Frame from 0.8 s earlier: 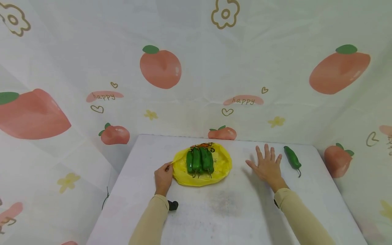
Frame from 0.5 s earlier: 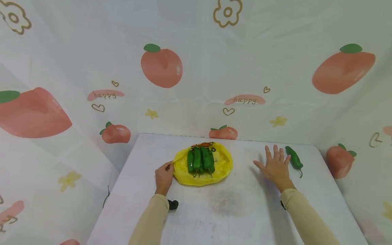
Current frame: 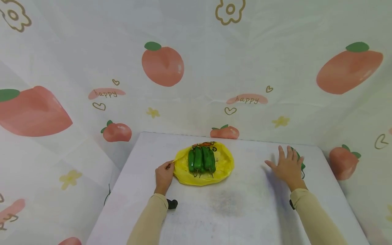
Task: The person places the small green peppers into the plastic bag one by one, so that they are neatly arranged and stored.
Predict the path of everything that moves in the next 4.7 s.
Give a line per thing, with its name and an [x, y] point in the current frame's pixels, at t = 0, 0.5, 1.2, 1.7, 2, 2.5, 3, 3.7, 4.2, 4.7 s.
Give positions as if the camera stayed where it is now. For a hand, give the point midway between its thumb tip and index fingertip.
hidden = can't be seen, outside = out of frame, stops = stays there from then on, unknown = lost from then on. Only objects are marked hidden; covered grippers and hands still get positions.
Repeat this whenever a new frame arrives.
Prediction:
small green pepper: [297, 157] [297, 157] [297, 157] [295, 157] [294, 159] [289, 160] [286, 160] [273, 158] [266, 156] [258, 154]
right hand: [273, 154] [286, 154] [295, 158] [297, 162] [295, 165] [291, 167] [288, 167] [275, 160] [270, 157] [261, 155]

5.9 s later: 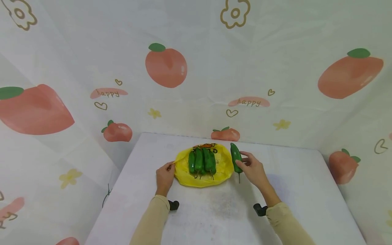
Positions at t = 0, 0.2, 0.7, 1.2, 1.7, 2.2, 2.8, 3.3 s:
small green pepper: [236, 157] [233, 157] [224, 156] [216, 157] [209, 157] [206, 156] stops
right hand: [237, 157] [234, 157] [224, 157] [216, 156] [210, 155] [206, 155] stops

